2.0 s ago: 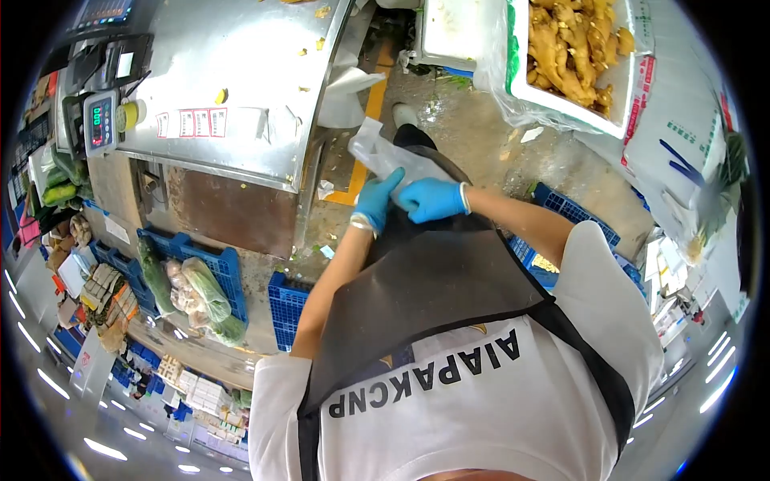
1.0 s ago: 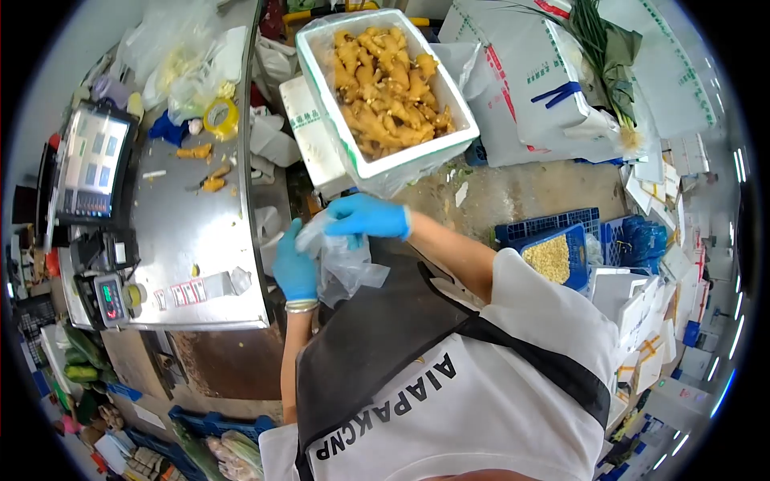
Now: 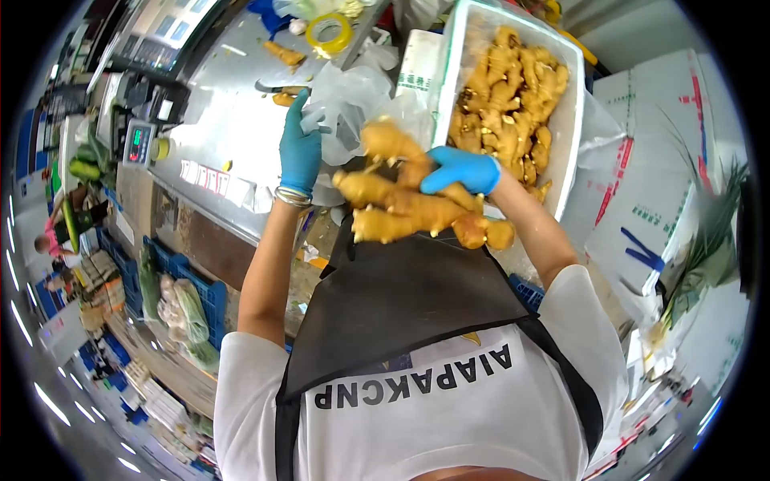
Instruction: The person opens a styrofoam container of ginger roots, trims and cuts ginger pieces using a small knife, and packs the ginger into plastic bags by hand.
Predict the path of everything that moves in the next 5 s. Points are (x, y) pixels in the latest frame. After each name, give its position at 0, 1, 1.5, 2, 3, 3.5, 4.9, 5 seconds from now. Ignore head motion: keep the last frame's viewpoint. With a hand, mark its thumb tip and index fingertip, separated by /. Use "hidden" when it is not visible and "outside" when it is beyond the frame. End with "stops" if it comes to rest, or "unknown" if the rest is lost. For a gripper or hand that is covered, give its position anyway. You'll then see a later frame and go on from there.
clear plastic bag: (349, 108) (230, 165) (316, 194) (267, 136) (219, 223) (233, 226) (220, 249) (220, 249)
large branched ginger root: (415, 196) (256, 221) (316, 242) (305, 180) (310, 243) (241, 225) (217, 241) (217, 241)
left hand: (315, 133)/(305, 96) (221, 238)/(233, 224) (288, 223)/(308, 214) (264, 172)/(272, 164) (189, 249)/(176, 239) (220, 299)/(202, 286) (218, 288)/(215, 297) (217, 284)/(213, 293)
right hand: (422, 182)/(410, 179) (265, 244)/(261, 215) (287, 189)/(292, 189) (358, 122)/(364, 105) (263, 230)/(261, 231) (227, 214)/(235, 215) (238, 126)/(236, 121) (271, 57)/(268, 54)

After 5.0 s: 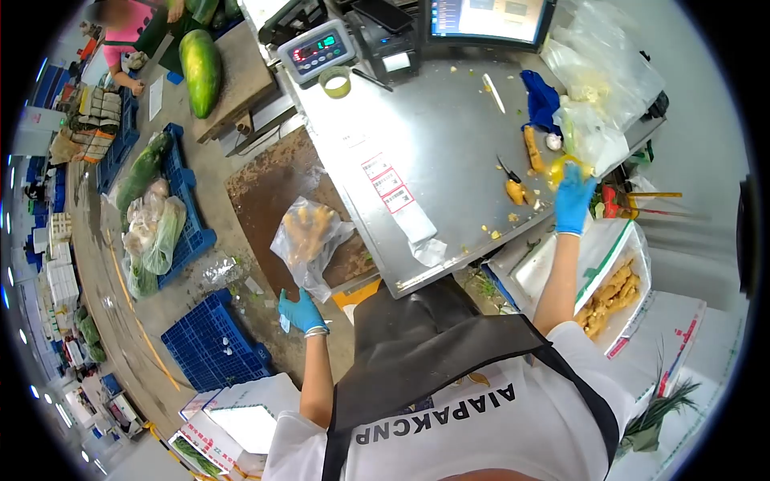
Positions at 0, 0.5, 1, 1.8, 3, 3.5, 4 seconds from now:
clear plastic bag: (309, 242) (309, 242) (309, 234) (393, 294) (420, 260) (425, 249) (422, 248)
large branched ginger root: (308, 228) (308, 228) (308, 230) (396, 290) (420, 263) (419, 247) (419, 247)
small ginger piece: (515, 192) (514, 189) (537, 188) stops
small knife: (511, 176) (512, 169) (526, 169) stops
left hand: (302, 288)/(283, 290) (336, 285)/(317, 294) (288, 262)/(294, 259) (356, 357)/(344, 309) (411, 273)/(407, 249) (440, 272)/(441, 254) (450, 281)/(442, 278)
right hand: (571, 181)/(565, 170) (513, 194)/(523, 174) (477, 204)/(479, 187) (459, 283)/(446, 281) (452, 243)/(439, 248) (450, 273)/(444, 272) (445, 244)/(448, 243)

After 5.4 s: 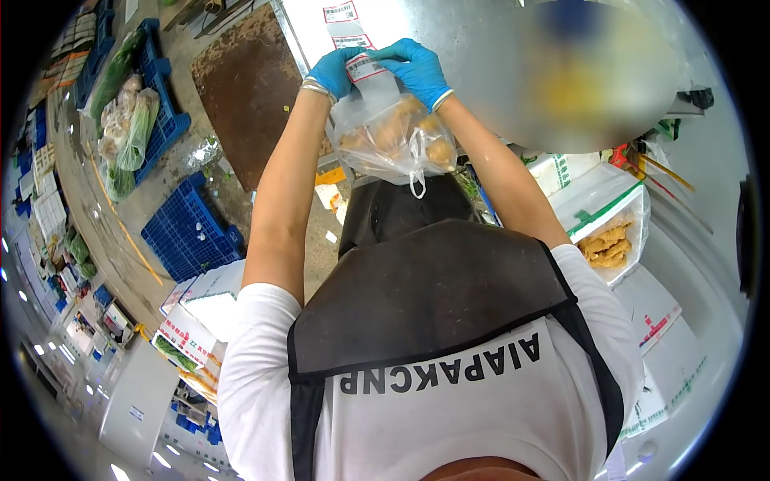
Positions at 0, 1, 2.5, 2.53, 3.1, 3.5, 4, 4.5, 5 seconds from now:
clear plastic bag: hidden hidden hidden hidden hidden (440, 154) (419, 227) (459, 279) (508, 294)
red and white sticker label: (366, 66) (405, 109) hidden hidden hidden hidden hidden hidden hidden
left hand: (361, 71)/(365, 58) (399, 171)/(399, 155) (175, 118)/(177, 111) (202, 115)/(204, 107) (339, 118)/(331, 124) (336, 116)/(325, 125) (382, 216)/(379, 216) (454, 270)/(451, 264) (515, 280)/(547, 267)
right hand: (380, 63)/(376, 54) (413, 139)/(408, 105) (340, 215)/(348, 210) (348, 216)/(356, 211) (465, 185)/(464, 185) (446, 160)/(445, 159) (408, 269)/(407, 267) (469, 284)/(476, 268) (535, 283)/(538, 268)

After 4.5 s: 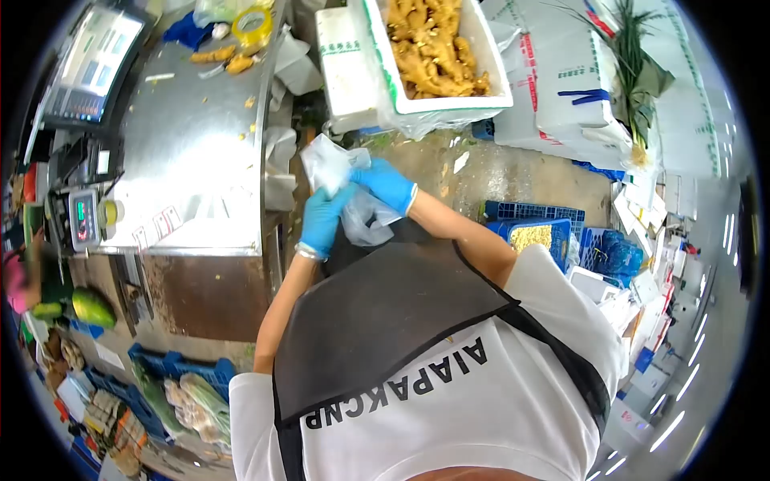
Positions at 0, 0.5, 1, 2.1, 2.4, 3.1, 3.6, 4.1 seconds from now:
clear plastic bag: (349, 186) (370, 126) (406, 83) (454, 61) (460, 66) outside (288, 10) (268, 91)
large knobby ginger cluster: hidden hidden outside (443, 24) (439, 39) (459, 13) (405, 25) (302, 101)
left hand: (334, 189)/(333, 190) (345, 123)/(325, 85) (387, 91)/(357, 63) (423, 46)/(413, 45) (425, 49)/(416, 49) outside (277, 14)/(267, 10) (260, 148)/(246, 152)
right hand: (348, 176)/(346, 164) (364, 97)/(350, 93) (433, 7)/(469, 4) (461, 36)/(449, 29) (450, 47)/(445, 51) (462, 19)/(440, 16) (405, 11)/(389, 26) (306, 77)/(300, 91)

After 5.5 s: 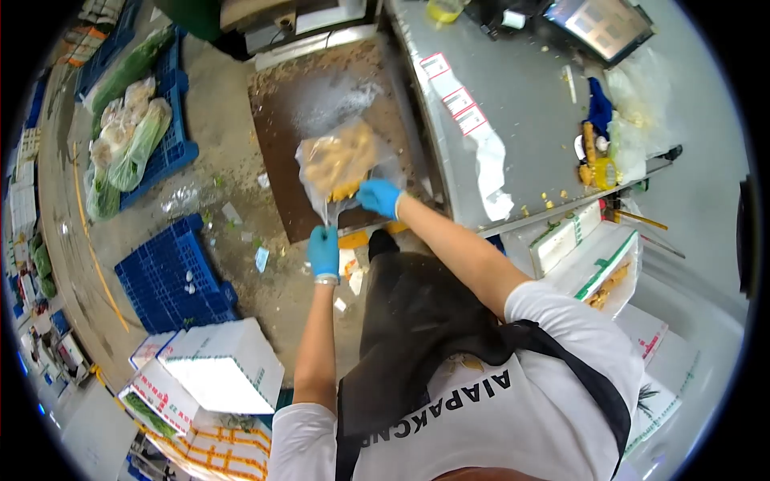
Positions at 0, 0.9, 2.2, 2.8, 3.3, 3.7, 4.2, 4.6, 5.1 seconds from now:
clear plastic bag: (343, 162) (421, 198) (346, 167) (345, 164) (354, 167) (354, 167) (354, 167) (369, 166) (494, 231)
large knobby ginger cluster: (338, 160) (424, 191) (343, 157) (339, 152) (345, 162) (345, 162) (345, 162) (372, 169) (493, 235)
small ginger knob: hidden hidden hidden (350, 188) (383, 202) (587, 182) stops
left hand: (333, 228)/(328, 237) (476, 213)/(465, 197) (335, 198)/(332, 199) (338, 174)/(342, 178) (375, 196)/(387, 204) (474, 246)/(469, 245) (341, 207)/(317, 229) (356, 181)/(365, 184) (519, 309)/(502, 249)
right hand: (358, 191)/(353, 189) (552, 282)/(545, 272) (344, 183)/(350, 179) (347, 166)/(356, 170) (379, 186)/(371, 187) (548, 175)/(565, 156) (504, 236)/(504, 214) (459, 220)/(470, 185) (560, 212)/(545, 198)

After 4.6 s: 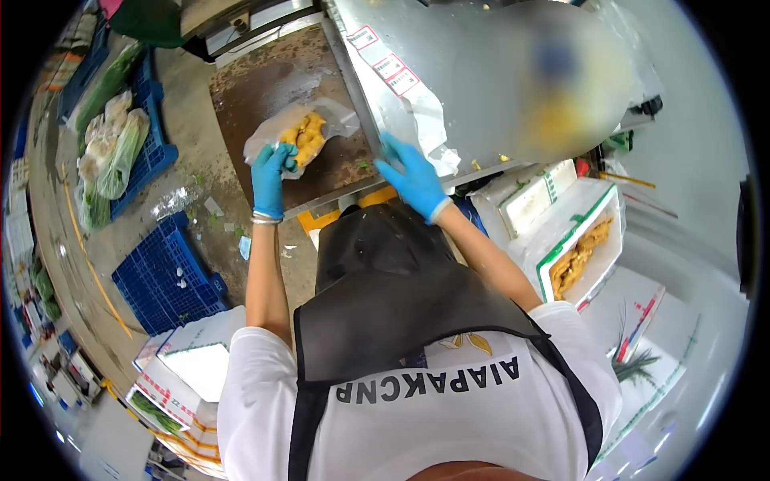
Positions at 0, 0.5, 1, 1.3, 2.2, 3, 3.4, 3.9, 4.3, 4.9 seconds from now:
clear plastic bag: (298, 135) (399, 170) (474, 142) (455, 137) (454, 154) (453, 158) (449, 154) (449, 154) (449, 154) (446, 160)
large knobby ginger cluster: (301, 137) (396, 173) (475, 148) (453, 140) (454, 156) (452, 158) (447, 154) (447, 154) (447, 154) (446, 160)
strip of red and white labels: (407, 87) (407, 87) (407, 87) (407, 87) (407, 87) (407, 87) (390, 65) (418, 49) (413, 62) (422, 57)
red and white sticker label: (362, 38) (362, 38) (362, 38) (362, 38) (362, 38) (362, 38) (362, 38) (399, 22) (489, 51) hidden
left hand: (281, 148)/(290, 150) (370, 221)/(366, 171) (467, 173)/(472, 137) (479, 160)/(472, 121) (463, 156)/(469, 144) (472, 139)/(464, 137) (382, 47)/(369, 52) (416, 33)/(409, 26) (400, 40)/(388, 46) (438, 162)/(418, 165)
right hand: (376, 168)/(386, 135) (473, 143)/(460, 134) (513, 184)/(503, 169) (480, 158)/(472, 154) (495, 147)/(485, 147) (481, 139)/(481, 142) (468, 73)/(460, 67) (424, 24)/(422, 21) (492, 50)/(488, 49) (448, 158)/(435, 119)

